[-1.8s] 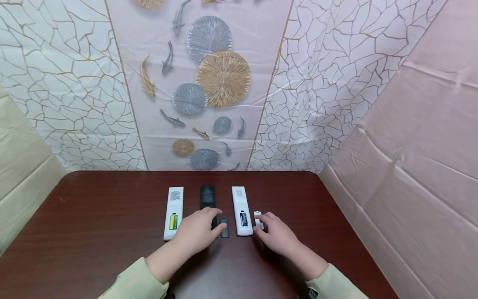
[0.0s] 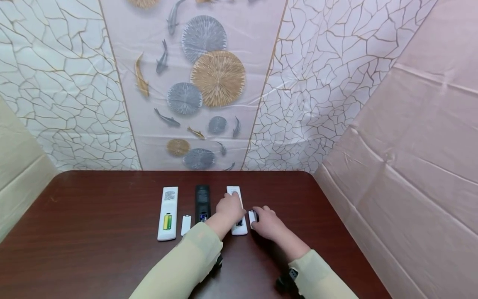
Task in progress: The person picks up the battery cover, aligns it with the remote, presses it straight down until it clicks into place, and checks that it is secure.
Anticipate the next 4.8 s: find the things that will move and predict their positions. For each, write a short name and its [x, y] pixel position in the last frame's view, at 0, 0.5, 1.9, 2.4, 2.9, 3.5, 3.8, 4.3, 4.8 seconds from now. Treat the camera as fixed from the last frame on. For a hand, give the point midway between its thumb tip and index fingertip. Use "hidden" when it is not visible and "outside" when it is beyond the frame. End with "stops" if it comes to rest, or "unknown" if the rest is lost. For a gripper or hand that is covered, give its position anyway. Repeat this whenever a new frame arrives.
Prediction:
white battery cover: [252, 218] [252, 218] [253, 220] [254, 216] [253, 211] [243, 215] stops
left hand: [245, 203] [244, 200] [236, 195] [237, 195] [236, 192] stops
right hand: [258, 214] [256, 215] [255, 213] [258, 208] [257, 202] [247, 206] [246, 208] stops

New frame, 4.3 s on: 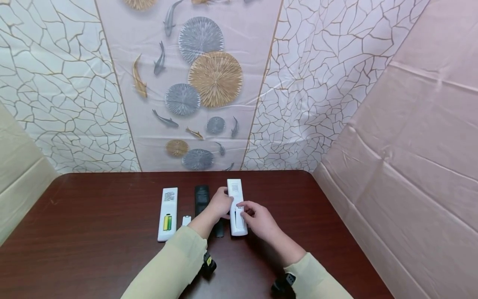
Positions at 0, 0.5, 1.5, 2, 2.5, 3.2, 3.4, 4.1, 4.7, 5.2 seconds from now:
right hand: [244, 209] [245, 209] [248, 200] [247, 200] [247, 200] [249, 200] [249, 200] [258, 208] stops

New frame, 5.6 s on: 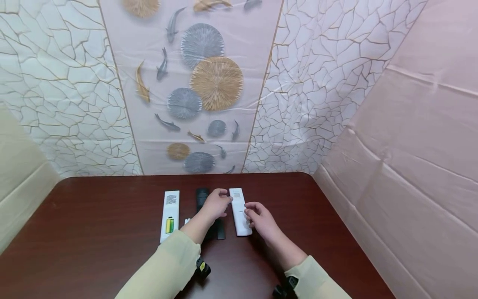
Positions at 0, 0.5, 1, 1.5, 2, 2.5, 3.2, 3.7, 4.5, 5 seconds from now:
black remote: [201, 203] [201, 203] [201, 203] [201, 203] [191, 216] [187, 216] [189, 214] [189, 216] [189, 208] [188, 204]
black battery cover: [221, 230] [221, 230] [221, 230] [221, 230] [219, 227] [219, 227] [218, 227] [218, 229] [218, 225] [217, 221]
left hand: [235, 193] [222, 193] [216, 193] [209, 199] [211, 199] [211, 198] [210, 195] [206, 195] [206, 194] [206, 191]
right hand: [250, 207] [233, 207] [225, 213] [223, 223] [223, 225] [221, 226] [220, 222] [220, 220] [223, 215] [222, 211]

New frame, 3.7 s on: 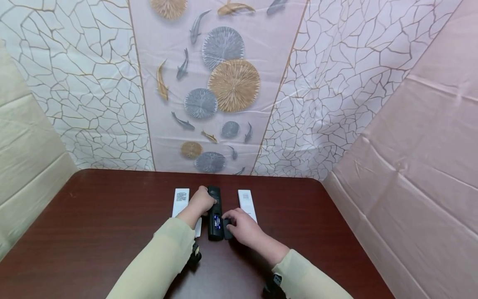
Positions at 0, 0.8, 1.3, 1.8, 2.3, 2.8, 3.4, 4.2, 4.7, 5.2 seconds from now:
black remote: [215, 213] [215, 208] [216, 206] [217, 206] [218, 207] [218, 206] [221, 205] [223, 207] stops
black battery cover: [228, 228] [229, 225] [228, 221] [223, 219] [220, 220] [220, 220] [222, 220] stops
left hand: [216, 195] [216, 193] [216, 190] [216, 189] [218, 189] [219, 188] [221, 187] stops
right hand: [230, 221] [233, 215] [232, 211] [228, 210] [227, 210] [226, 210] [228, 209] [230, 207] [235, 203] [234, 202]

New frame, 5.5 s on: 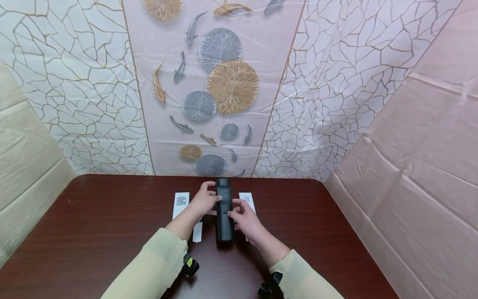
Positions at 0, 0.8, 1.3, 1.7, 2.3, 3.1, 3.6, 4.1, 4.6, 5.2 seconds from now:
black remote: [224, 211] [225, 213] [230, 217] [233, 218] [230, 219] [230, 208] stops
white remote with yellow-green batteries: [180, 208] [180, 208] [180, 208] [180, 208] [180, 208] [180, 208] [180, 208] [180, 208] [180, 208] [180, 220]
left hand: [223, 188] [222, 191] [222, 197] [223, 198] [223, 199] [208, 195] [201, 196] [194, 199] [188, 204] [188, 206]
right hand: [234, 205] [239, 209] [246, 216] [250, 217] [247, 218] [229, 216] [219, 215] [209, 219] [204, 227] [202, 229]

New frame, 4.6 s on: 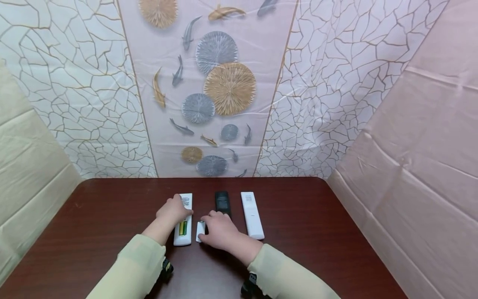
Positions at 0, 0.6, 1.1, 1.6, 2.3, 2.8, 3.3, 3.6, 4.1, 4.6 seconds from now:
white battery cover: [200, 231] [200, 231] [201, 230] [200, 231] [200, 233] [202, 230] [204, 226] [204, 227] [200, 221] [192, 225]
left hand: [190, 204] [190, 206] [192, 204] [189, 201] [187, 202] [185, 200] [186, 195] [187, 194] [189, 193] [192, 194]
right hand: [206, 227] [205, 229] [204, 229] [204, 225] [204, 224] [206, 220] [209, 216] [208, 216] [205, 211] [199, 212]

